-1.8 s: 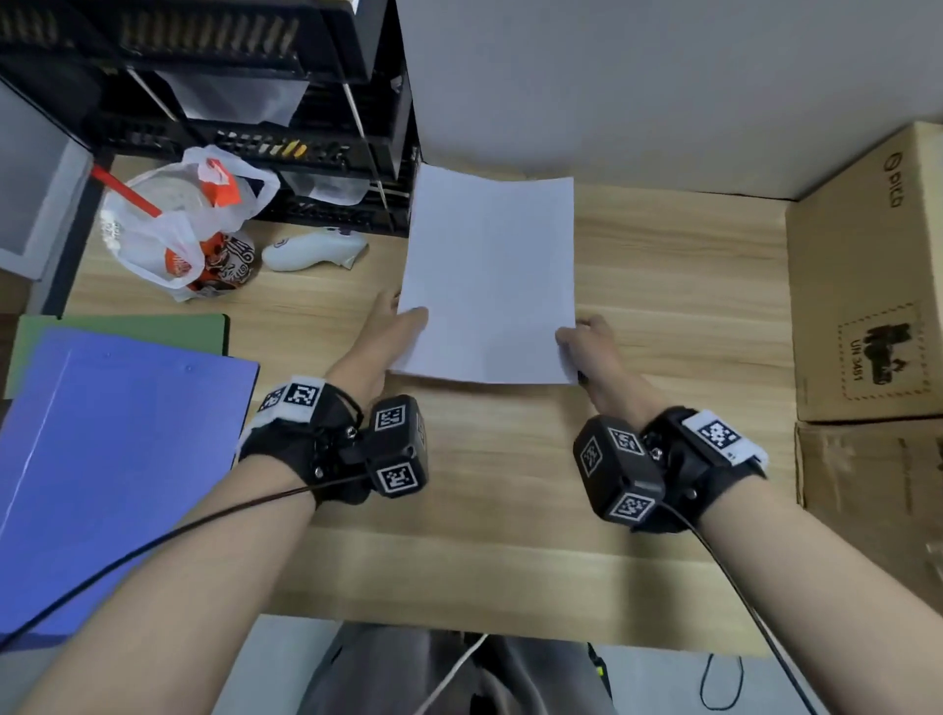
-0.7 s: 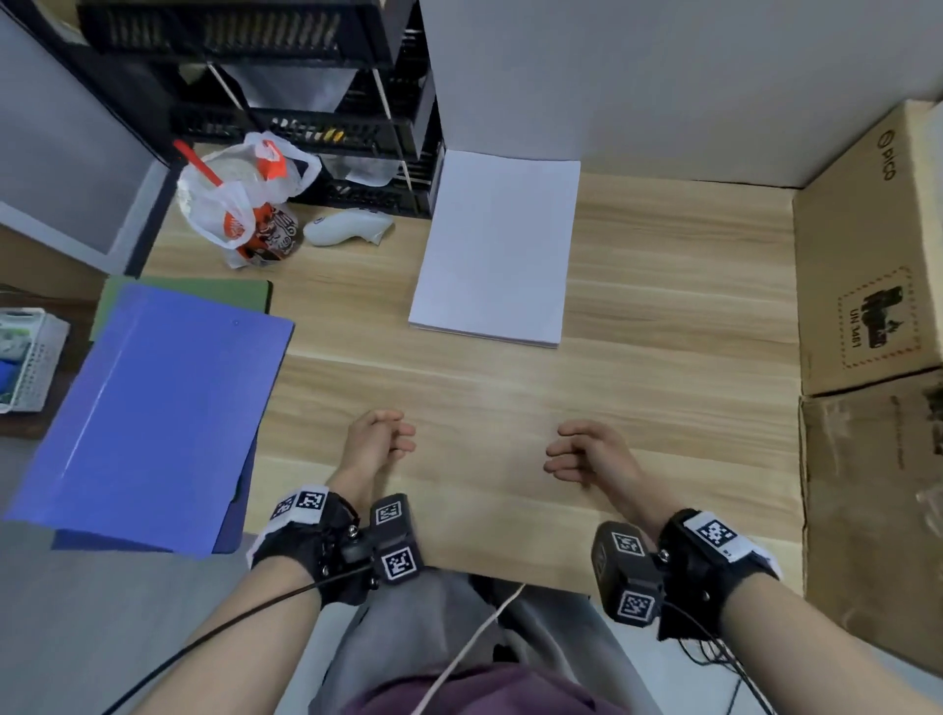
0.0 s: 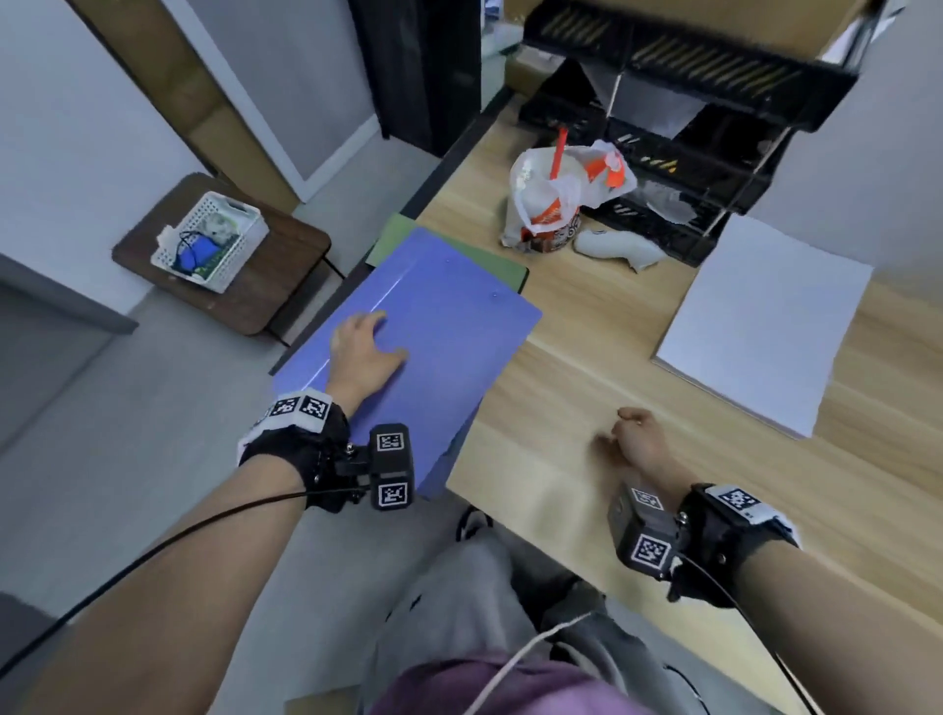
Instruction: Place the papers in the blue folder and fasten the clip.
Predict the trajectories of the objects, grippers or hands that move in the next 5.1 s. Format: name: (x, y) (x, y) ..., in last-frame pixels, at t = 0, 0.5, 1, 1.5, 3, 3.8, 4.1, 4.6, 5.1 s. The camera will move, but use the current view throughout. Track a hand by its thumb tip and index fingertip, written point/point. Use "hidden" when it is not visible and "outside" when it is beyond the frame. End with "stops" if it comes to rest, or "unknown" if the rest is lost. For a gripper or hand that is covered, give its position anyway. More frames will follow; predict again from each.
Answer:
blue folder: (413, 354) (427, 367) (561, 455) (745, 582) (632, 497) stops
left hand: (410, 353)/(385, 326) (371, 329)/(352, 346) (515, 425)/(511, 405) (685, 536)/(673, 529) (581, 448)/(599, 386) (652, 397)/(642, 403) (799, 397)/(800, 407) (827, 384)/(778, 393) (838, 415)/(769, 388)
right hand: (615, 432)/(614, 419) (514, 398)/(510, 391) (641, 477)/(643, 475) (860, 641)/(870, 633) (762, 585)/(759, 585) (808, 512)/(829, 493) (845, 481)/(835, 468) (830, 432)/(802, 413) (819, 463)/(812, 436)

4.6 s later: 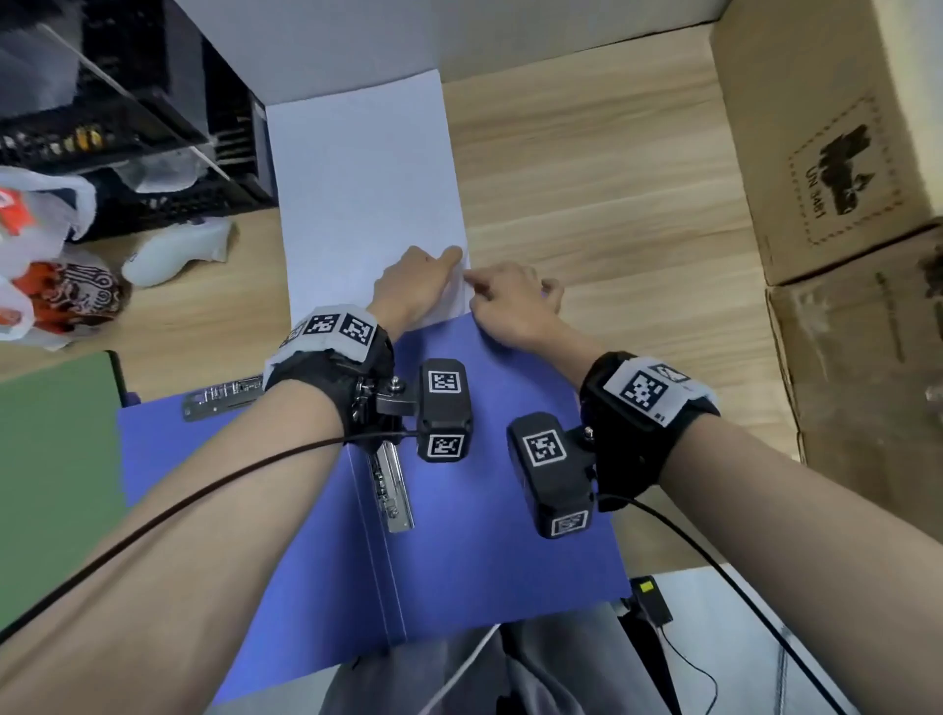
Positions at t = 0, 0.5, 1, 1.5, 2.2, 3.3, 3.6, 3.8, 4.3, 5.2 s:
sheaf of white sheets: hidden hidden hidden hidden hidden (416, 266) (365, 291) (252, 217) (365, 357) (523, 444)
left hand: (455, 250)/(439, 283) (487, 272)/(435, 279) (457, 261)/(444, 274) (452, 266)/(440, 293) (443, 264)/(439, 273) (379, 354)/(382, 379) (228, 355)/(183, 285) (147, 346)/(86, 274) (187, 358)/(204, 318) (345, 435)/(352, 412)
right hand: (485, 299)/(461, 292) (501, 333)/(487, 306) (513, 315)/(489, 290) (507, 371)/(490, 373) (502, 362)/(483, 357) (428, 306)/(411, 307) (401, 359)/(383, 319) (360, 373)/(331, 318) (505, 377)/(464, 361) (604, 426)/(622, 454)

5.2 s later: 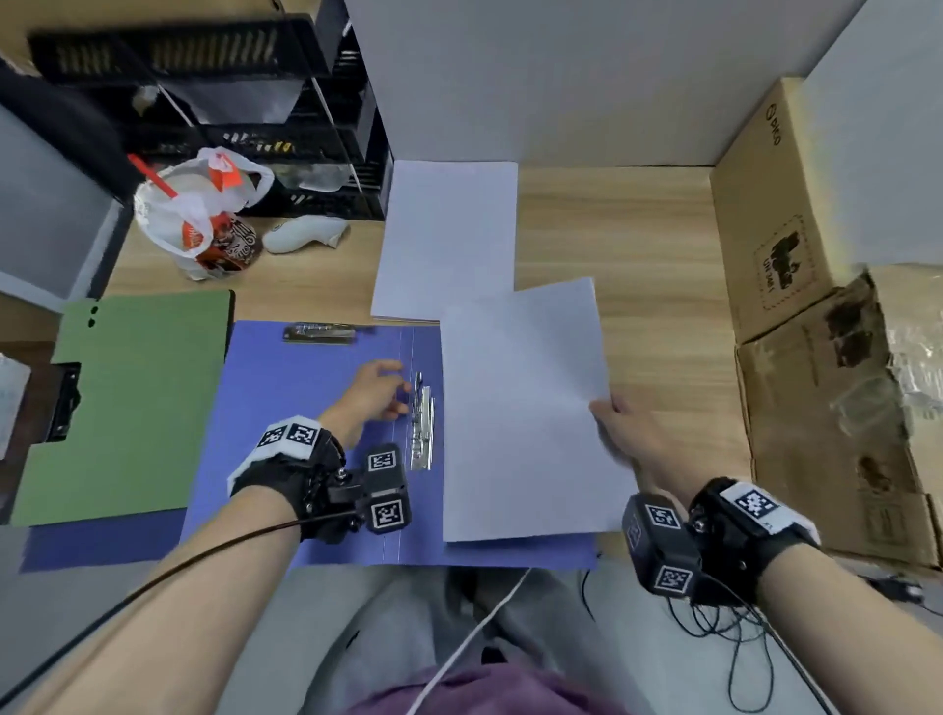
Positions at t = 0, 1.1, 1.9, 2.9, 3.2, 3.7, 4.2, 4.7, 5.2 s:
sheaf of white sheets: (530, 413) (500, 438) stops
sheaf of white sheets: hidden hidden hidden hidden hidden (429, 195) (441, 250) (361, 347) (256, 476)
left hand: (395, 378)/(401, 368) (413, 455)/(394, 455) (376, 332)/(390, 329) (369, 287)/(379, 276) (379, 274)/(392, 271) (384, 286)/(386, 250) (380, 329)/(384, 290) (294, 338)/(309, 318) (225, 421)/(224, 433)
right hand: (597, 410)/(607, 424) (558, 435)/(545, 434) (578, 364)/(570, 372) (509, 280)/(501, 278) (507, 280)/(502, 278) (517, 245)/(500, 263) (513, 305)/(501, 288) (474, 323)/(467, 302) (379, 444)/(364, 439)

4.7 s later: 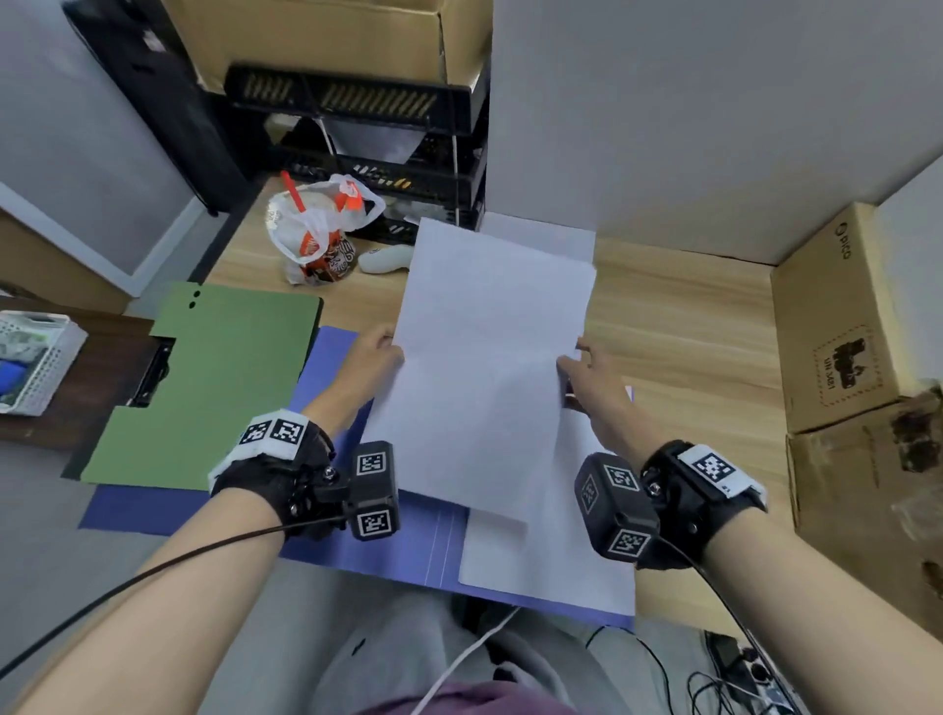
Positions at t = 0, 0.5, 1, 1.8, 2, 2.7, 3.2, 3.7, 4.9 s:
blue folder: (420, 528) (420, 528) (420, 528) (420, 528) (420, 528) (420, 528) (420, 528) (420, 528) (572, 482)
sheaf of white sheets: (479, 372) (348, 473) (355, 445) (361, 432) (361, 432) (361, 432) (361, 432) (361, 432) hidden
left hand: (397, 352)/(414, 337) (309, 417)/(309, 428) (310, 398)/(321, 379) (411, 344)/(427, 334) (435, 358)/(448, 345) (375, 335)/(380, 342) (370, 350)/(366, 352) (337, 364)/(327, 353) (591, 374)/(604, 377)
right hand: (561, 369)/(557, 349) (445, 466)/(430, 459) (451, 437)/(447, 428) (526, 416)/(515, 416) (535, 423)/(526, 422) (530, 404)/(528, 425) (528, 403)/(530, 423) (528, 403)/(530, 424) (622, 374)/(578, 379)

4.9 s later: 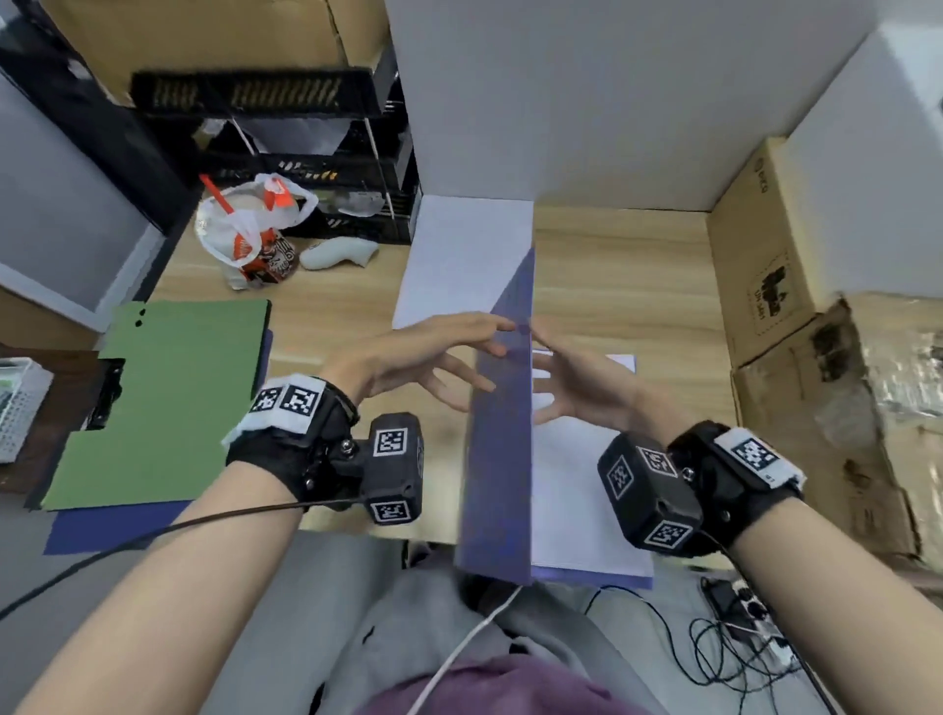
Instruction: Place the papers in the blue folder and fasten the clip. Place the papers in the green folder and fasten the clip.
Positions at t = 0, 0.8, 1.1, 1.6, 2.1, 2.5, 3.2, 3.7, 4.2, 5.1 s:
blue folder: (501, 435) (559, 468) (577, 394) (599, 364) (634, 322) (633, 297) (650, 290) stops
green folder with black inside: (165, 401) (165, 401) (165, 401) (165, 401) (165, 401) (165, 401) (165, 401) (233, 410) (267, 425) (513, 329)
left hand: (498, 327)/(517, 330) (516, 433)/(514, 408) (518, 345)/(514, 337) (555, 332)/(562, 326) (594, 331)/(606, 309) (582, 328)/(576, 304) (307, 367)/(306, 351) (210, 453)/(221, 425) (173, 423)/(159, 435) (565, 316)/(497, 277)
right hand: (528, 323)/(493, 336) (641, 495)/(634, 492) (626, 463)/(606, 476) (667, 450)/(658, 451) (664, 395)/(646, 392) (656, 356)/(636, 362) (444, 361)/(436, 368) (301, 404)/(297, 397) (323, 412)/(310, 401) (566, 309)/(530, 312)

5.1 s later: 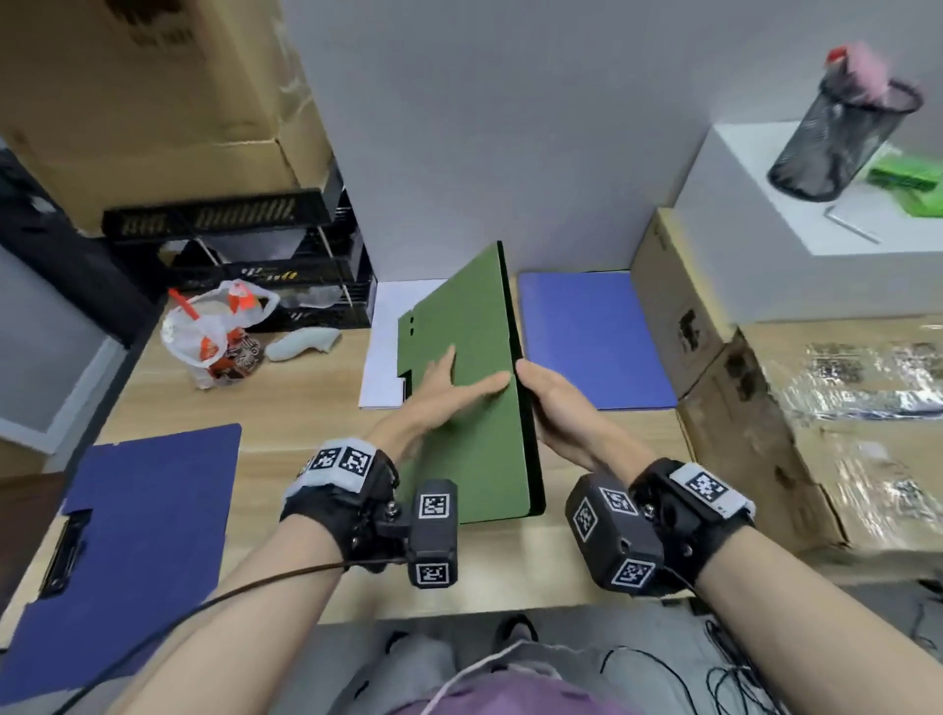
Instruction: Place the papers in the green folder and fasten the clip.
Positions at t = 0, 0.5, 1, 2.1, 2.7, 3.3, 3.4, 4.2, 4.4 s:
green folder with black inside: (471, 391) (469, 367) (393, 499) (382, 529) stops
left hand: (510, 373)/(451, 346) (422, 335)/(419, 298) (225, 470)/(239, 464) (317, 425)/(322, 411) (364, 382)/(379, 371) (364, 380)/(375, 372) (364, 380)/(378, 370) (365, 393)/(368, 385) (367, 396)/(373, 388)
right hand: (512, 367)/(482, 373) (521, 365)/(514, 377) (533, 466)/(528, 467) (505, 419)/(507, 410) (488, 372)/(468, 382) (494, 380)/(493, 378) (496, 393)/(498, 385) (500, 421)/(497, 415) (488, 383)/(488, 376)

